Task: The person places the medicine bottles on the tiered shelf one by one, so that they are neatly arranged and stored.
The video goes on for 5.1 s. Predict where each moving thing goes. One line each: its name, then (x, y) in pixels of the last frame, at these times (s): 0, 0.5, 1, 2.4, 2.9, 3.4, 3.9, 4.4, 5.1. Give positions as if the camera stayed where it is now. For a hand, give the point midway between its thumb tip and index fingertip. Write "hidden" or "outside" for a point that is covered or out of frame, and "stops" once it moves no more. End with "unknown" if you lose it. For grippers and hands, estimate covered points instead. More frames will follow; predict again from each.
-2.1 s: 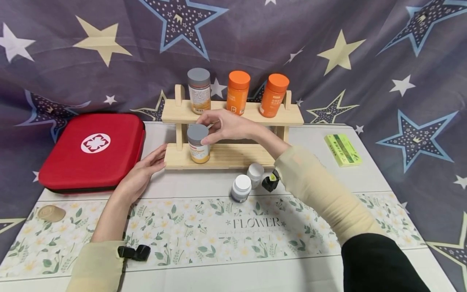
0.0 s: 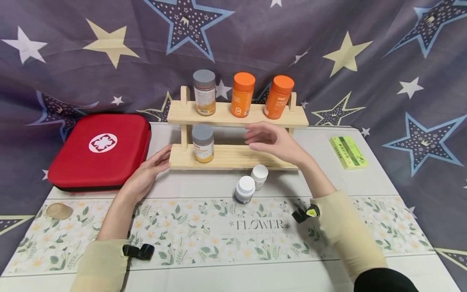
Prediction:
small white medicine bottle: (259, 177) (259, 177) (259, 177) (261, 170) (254, 153) (244, 146) stops
right hand: (243, 138) (254, 157) (256, 169) (257, 167) (251, 148) (240, 140) (236, 142) (235, 141) (248, 144)

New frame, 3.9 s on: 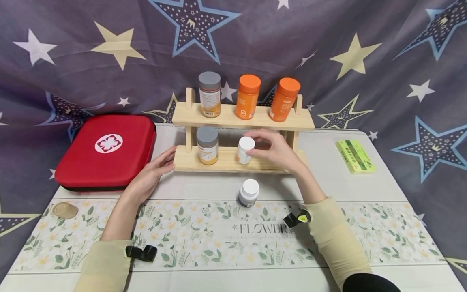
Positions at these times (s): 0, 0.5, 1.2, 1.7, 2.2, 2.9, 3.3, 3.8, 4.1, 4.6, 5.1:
white medicine bottle with dark label: (249, 192) (249, 192) (249, 192) (249, 192) (249, 192) (249, 192) (249, 192) (255, 185) (263, 175) (272, 161) (279, 148)
right hand: (241, 144) (240, 144) (253, 146) (256, 164) (248, 183) (245, 188) (245, 189) (252, 179) (260, 169) (269, 154) (277, 140)

